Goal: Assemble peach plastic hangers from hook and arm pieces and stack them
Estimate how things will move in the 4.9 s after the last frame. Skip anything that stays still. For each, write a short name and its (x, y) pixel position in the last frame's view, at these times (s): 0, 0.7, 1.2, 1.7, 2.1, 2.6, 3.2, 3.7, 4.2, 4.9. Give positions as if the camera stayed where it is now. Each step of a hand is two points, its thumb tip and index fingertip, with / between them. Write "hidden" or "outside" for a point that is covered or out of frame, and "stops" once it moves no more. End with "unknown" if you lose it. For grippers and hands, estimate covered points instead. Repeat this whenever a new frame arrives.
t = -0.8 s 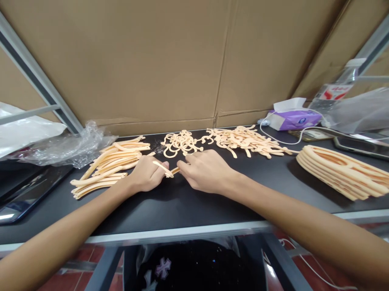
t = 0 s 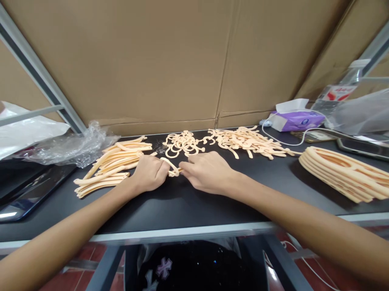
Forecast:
peach plastic hanger with hook: (173, 170) (172, 169) (171, 168) (173, 166) (171, 164) (172, 161) (178, 144) (182, 155) stops
left hand: (166, 164)/(159, 177) (164, 161)/(158, 174) (163, 159)/(156, 173) (164, 158)/(157, 171) (166, 156)/(160, 171) (165, 158)/(163, 169) (173, 155)/(173, 153) (175, 165)/(176, 163) (176, 166)/(177, 164) (165, 215)/(173, 189)
right hand: (185, 171)/(188, 172) (182, 171)/(184, 174) (179, 173)/(182, 179) (177, 175)/(184, 185) (180, 170)/(183, 175) (181, 168)/(185, 167) (183, 157)/(190, 165) (191, 158)/(197, 165) (190, 159)/(197, 160) (204, 203)/(199, 184)

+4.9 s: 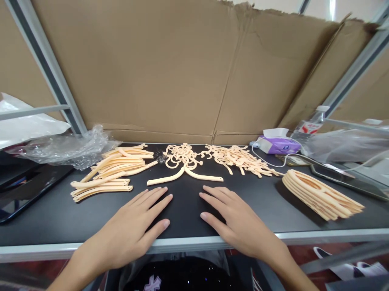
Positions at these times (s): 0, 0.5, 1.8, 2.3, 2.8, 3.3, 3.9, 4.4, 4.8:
peach plastic hanger with hook: (184, 169) (184, 169) (184, 169) (184, 169) (184, 169) (184, 169) (184, 169) (180, 171) (171, 177)
peach notched hanger end piece: (229, 168) (229, 168) (229, 168) (229, 168) (229, 168) (228, 176) (226, 180) (222, 179) (213, 173)
left hand: (166, 224)/(174, 198) (165, 222)/(174, 198) (174, 239)/(173, 197) (173, 239)/(172, 197) (174, 238)/(173, 197) (174, 238)/(174, 197) (195, 203)/(197, 189) (209, 180)/(207, 182) (200, 177)/(204, 177)
right hand: (204, 214)/(198, 195) (199, 226)/(199, 196) (197, 223)/(201, 194) (221, 190)/(226, 176) (222, 190)/(223, 177) (228, 184)/(227, 182) (236, 182)/(233, 186) (229, 184)/(226, 183) (213, 172)/(212, 176)

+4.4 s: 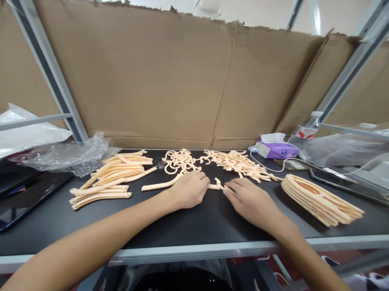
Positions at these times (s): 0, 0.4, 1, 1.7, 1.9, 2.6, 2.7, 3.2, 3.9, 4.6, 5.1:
peach plastic hanger with hook: (179, 177) (170, 182) (166, 173) (166, 173) (166, 172) (167, 172) (167, 173) (167, 173) (166, 173) (166, 173) (176, 147)
peach notched hanger end piece: (220, 184) (211, 178) (209, 175) (209, 178) (208, 179) (209, 181) (208, 180) (209, 182) (207, 182) (207, 180) (216, 164)
left hand: (208, 185)/(206, 187) (198, 183)/(203, 183) (194, 179)/(197, 179) (195, 180)/(196, 181) (197, 181)/(196, 182) (198, 182)/(196, 183) (198, 181)/(196, 184) (198, 182)/(198, 184) (197, 181)/(198, 184) (197, 180)/(197, 183) (197, 178)/(206, 172)
right hand: (227, 189)/(225, 188) (212, 178)/(211, 182) (211, 177)/(209, 174) (207, 177)/(208, 182) (208, 177)/(209, 183) (207, 178)/(212, 185) (207, 178)/(212, 185) (208, 179)/(213, 186) (206, 179)/(212, 186) (208, 180)/(211, 184) (215, 164)/(216, 170)

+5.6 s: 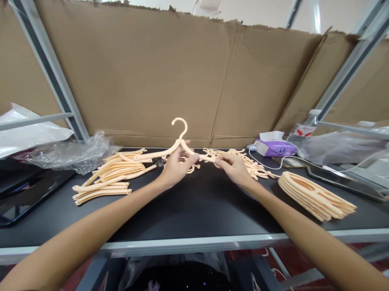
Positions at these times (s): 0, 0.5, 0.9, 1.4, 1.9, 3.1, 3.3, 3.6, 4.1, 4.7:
peach plastic hanger with hook: (180, 142) (173, 140) (188, 147) (203, 157) (195, 167) (187, 169) (187, 168) (188, 155) (193, 153) (201, 140)
peach notched hanger end piece: (216, 162) (213, 158) (155, 138) (154, 158) (152, 165) hidden hidden (164, 148) (168, 142) (138, 145)
peach notched hanger end piece: hidden hidden hidden hidden (229, 166) (213, 157) (213, 157) (214, 156) (215, 159) (218, 157)
left hand: (197, 156)/(193, 147) (183, 141)/(188, 142) (185, 148)/(189, 140) (197, 168)/(203, 153) (185, 170)/(198, 162) (182, 174)/(185, 163) (178, 174)/(185, 166) (180, 165)/(190, 161) (184, 155)/(192, 150) (183, 146)/(177, 131)
right hand: (216, 161)/(218, 168) (217, 155)/(213, 159) (221, 155)/(220, 157) (237, 163)/(229, 162) (233, 167)/(230, 168) (215, 161)/(209, 161) (216, 161)/(210, 161) (218, 160)/(213, 156) (213, 166)/(210, 159) (215, 160)/(220, 166)

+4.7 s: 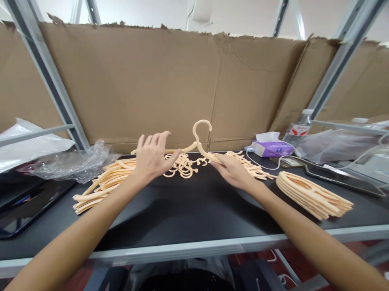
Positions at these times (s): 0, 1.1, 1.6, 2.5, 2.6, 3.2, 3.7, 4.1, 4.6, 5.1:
peach plastic hanger with hook: (198, 145) (168, 175) (165, 181) stops
peach notched hanger end piece: (137, 152) (119, 191) (106, 192) (109, 190) stops
peach notched hanger end piece: (215, 160) (207, 171) (209, 172) (206, 176) (206, 178) (207, 180) stops
left hand: (181, 151)/(174, 137) (189, 179)/(194, 178) (189, 179)/(190, 183) (194, 182)/(190, 184) stops
right hand: (213, 163)/(218, 169) (208, 179)/(208, 179) (210, 173)/(201, 169) (207, 174)/(205, 177) (207, 177)/(206, 180) (203, 179)/(211, 183) (205, 179)/(212, 182) (205, 180)/(211, 181) (206, 179)/(212, 182) (206, 180)/(214, 184)

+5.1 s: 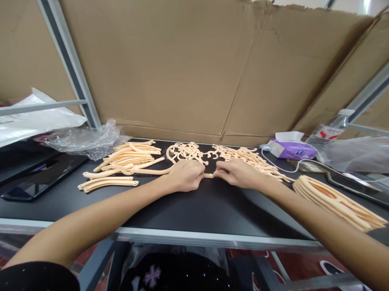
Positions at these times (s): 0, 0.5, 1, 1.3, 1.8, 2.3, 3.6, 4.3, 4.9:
peach plastic hanger with hook: (172, 169) (172, 168) (172, 165) (172, 164) (196, 133) (201, 172) (203, 172) (202, 175) (207, 180)
peach notched hanger end piece: (120, 170) (121, 169) (123, 170) (123, 170) (137, 178) (151, 186) (145, 184) (147, 184) (149, 185)
peach notched hanger end piece: (216, 174) (218, 173) (221, 170) (221, 169) (246, 160) (257, 190) (265, 196) (250, 190) (228, 187)
left hand: (202, 174)/(198, 177) (204, 173)/(200, 173) (209, 170)/(203, 168) (208, 169)/(202, 169) (163, 156)/(160, 138) (155, 190)/(152, 184) (160, 236)/(158, 194) (161, 203)/(162, 185) (163, 205)/(164, 187)
right hand: (216, 173)/(223, 177) (218, 171)/(222, 174) (221, 169)/(225, 172) (221, 167)/(225, 171) (240, 152)/(242, 157) (247, 183)/(250, 192) (228, 242)/(230, 204) (240, 197)/(241, 190) (244, 203)/(238, 204)

